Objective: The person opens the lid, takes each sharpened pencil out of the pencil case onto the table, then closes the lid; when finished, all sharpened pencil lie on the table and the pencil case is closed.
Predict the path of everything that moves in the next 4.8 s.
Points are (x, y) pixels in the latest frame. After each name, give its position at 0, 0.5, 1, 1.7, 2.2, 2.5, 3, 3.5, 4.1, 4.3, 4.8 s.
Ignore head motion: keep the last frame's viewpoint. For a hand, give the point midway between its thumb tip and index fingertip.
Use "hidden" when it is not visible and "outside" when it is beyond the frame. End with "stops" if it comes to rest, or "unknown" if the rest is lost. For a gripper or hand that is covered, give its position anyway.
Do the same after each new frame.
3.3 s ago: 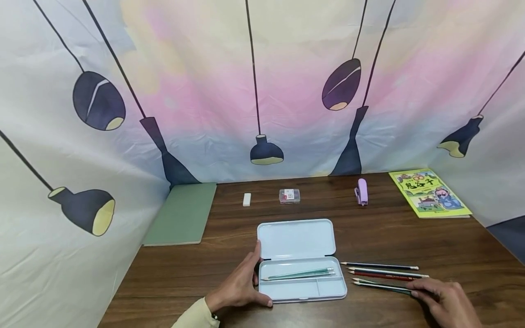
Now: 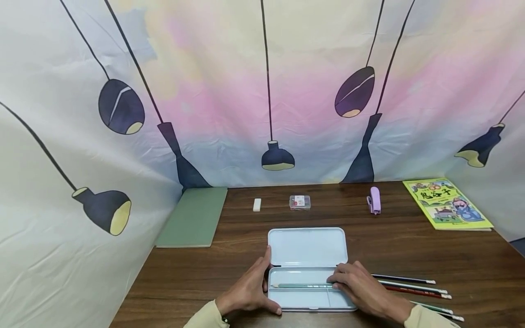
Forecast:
pair of green pencils: (308, 285) (310, 284) (311, 285) (315, 275) (373, 270) (391, 274) (399, 291) (401, 298) (407, 298) (407, 299) (402, 293)
right hand: (324, 286) (326, 287) (326, 280) (343, 272) (386, 274) (407, 282) (420, 303) (425, 312) (421, 311) (420, 311) (410, 286)

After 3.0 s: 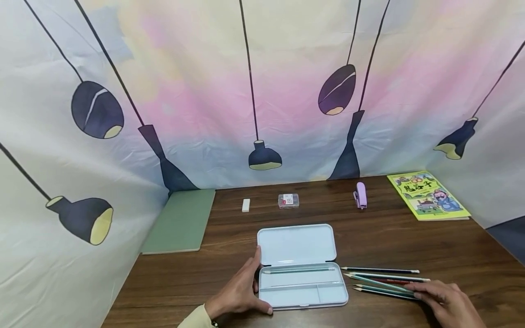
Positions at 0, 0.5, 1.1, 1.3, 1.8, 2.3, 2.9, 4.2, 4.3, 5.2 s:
black pencil: hidden hidden hidden hidden hidden hidden (293, 287) (295, 285) (300, 282) (337, 259)
right hand: (406, 293) (410, 302) (407, 301) (406, 302) (396, 278) (350, 257) (311, 280) (310, 286) (311, 286) (348, 259)

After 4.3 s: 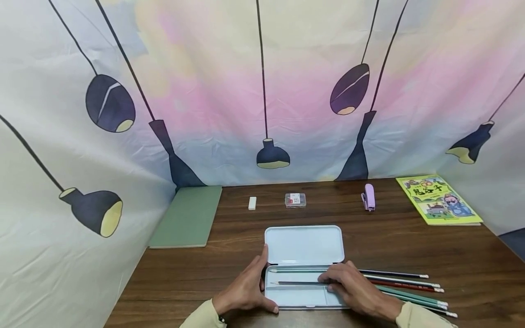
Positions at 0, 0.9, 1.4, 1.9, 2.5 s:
black pencil: (307, 282) (344, 260) (388, 268) (399, 293) (399, 308)
right hand: (317, 287) (356, 261) (398, 273) (415, 300) (416, 312)

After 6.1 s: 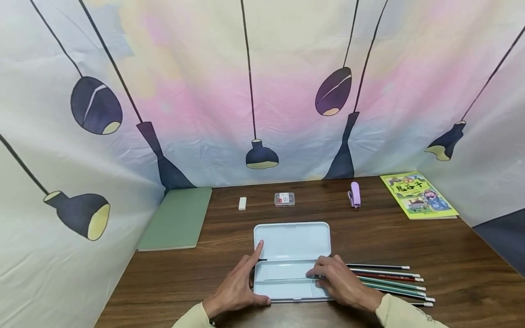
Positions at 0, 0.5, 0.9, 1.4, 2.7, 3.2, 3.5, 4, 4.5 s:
light blue hinged pencil case: (294, 261) (294, 261) (294, 261) (294, 261) (294, 261) (294, 261) (294, 261) (296, 272) (294, 276)
green pencil: (294, 279) (294, 279) (301, 278) (324, 266) (388, 315) (382, 317) stops
right hand: (304, 282) (306, 279) (306, 279) (336, 267) (400, 315) (353, 264) (315, 224) (299, 244) (299, 272)

